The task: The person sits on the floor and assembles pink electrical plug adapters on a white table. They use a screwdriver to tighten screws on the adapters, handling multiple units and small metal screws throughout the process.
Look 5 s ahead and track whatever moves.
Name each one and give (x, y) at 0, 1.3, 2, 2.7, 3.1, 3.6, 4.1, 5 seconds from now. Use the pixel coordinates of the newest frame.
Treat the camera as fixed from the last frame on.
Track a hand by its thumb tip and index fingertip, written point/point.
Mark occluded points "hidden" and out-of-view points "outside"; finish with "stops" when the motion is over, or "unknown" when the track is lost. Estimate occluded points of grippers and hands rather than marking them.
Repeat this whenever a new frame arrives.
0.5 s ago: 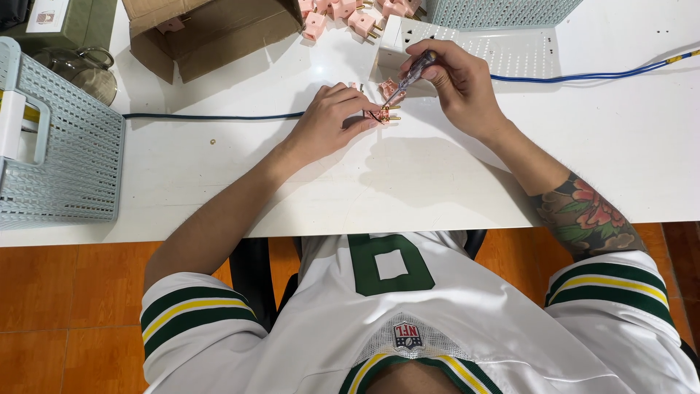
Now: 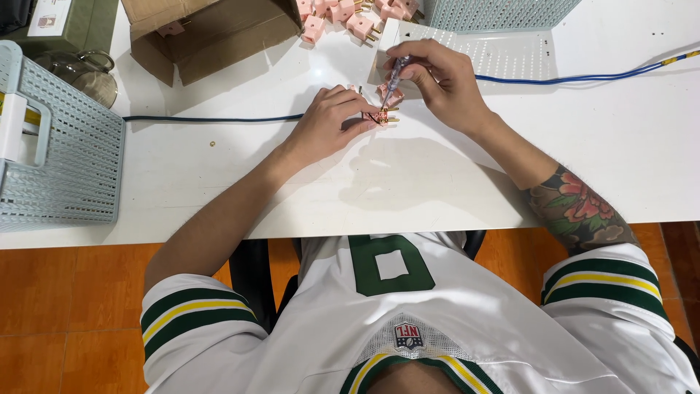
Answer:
right hand: (404, 64)/(393, 54) (405, 64)/(388, 49) (403, 64)/(388, 50) (401, 67)/(388, 52) (401, 66)/(391, 50) (403, 63)/(391, 47) (400, 63)/(391, 46) (389, 68)/(390, 52)

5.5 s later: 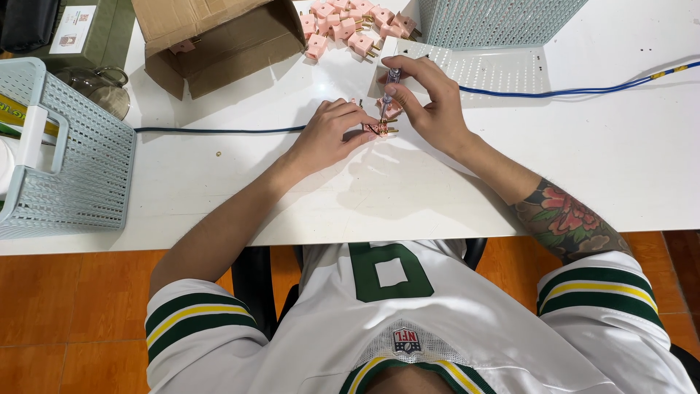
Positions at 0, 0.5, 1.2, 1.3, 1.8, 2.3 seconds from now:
clear-handled screwdriver: (388, 95) (389, 92) (412, 79) (413, 83) (399, 97) (399, 95)
right hand: (389, 84)/(387, 65) (387, 85)/(389, 63) (415, 86)/(433, 73) (412, 91)/(431, 78) (411, 110)/(411, 93) (410, 109)/(411, 94)

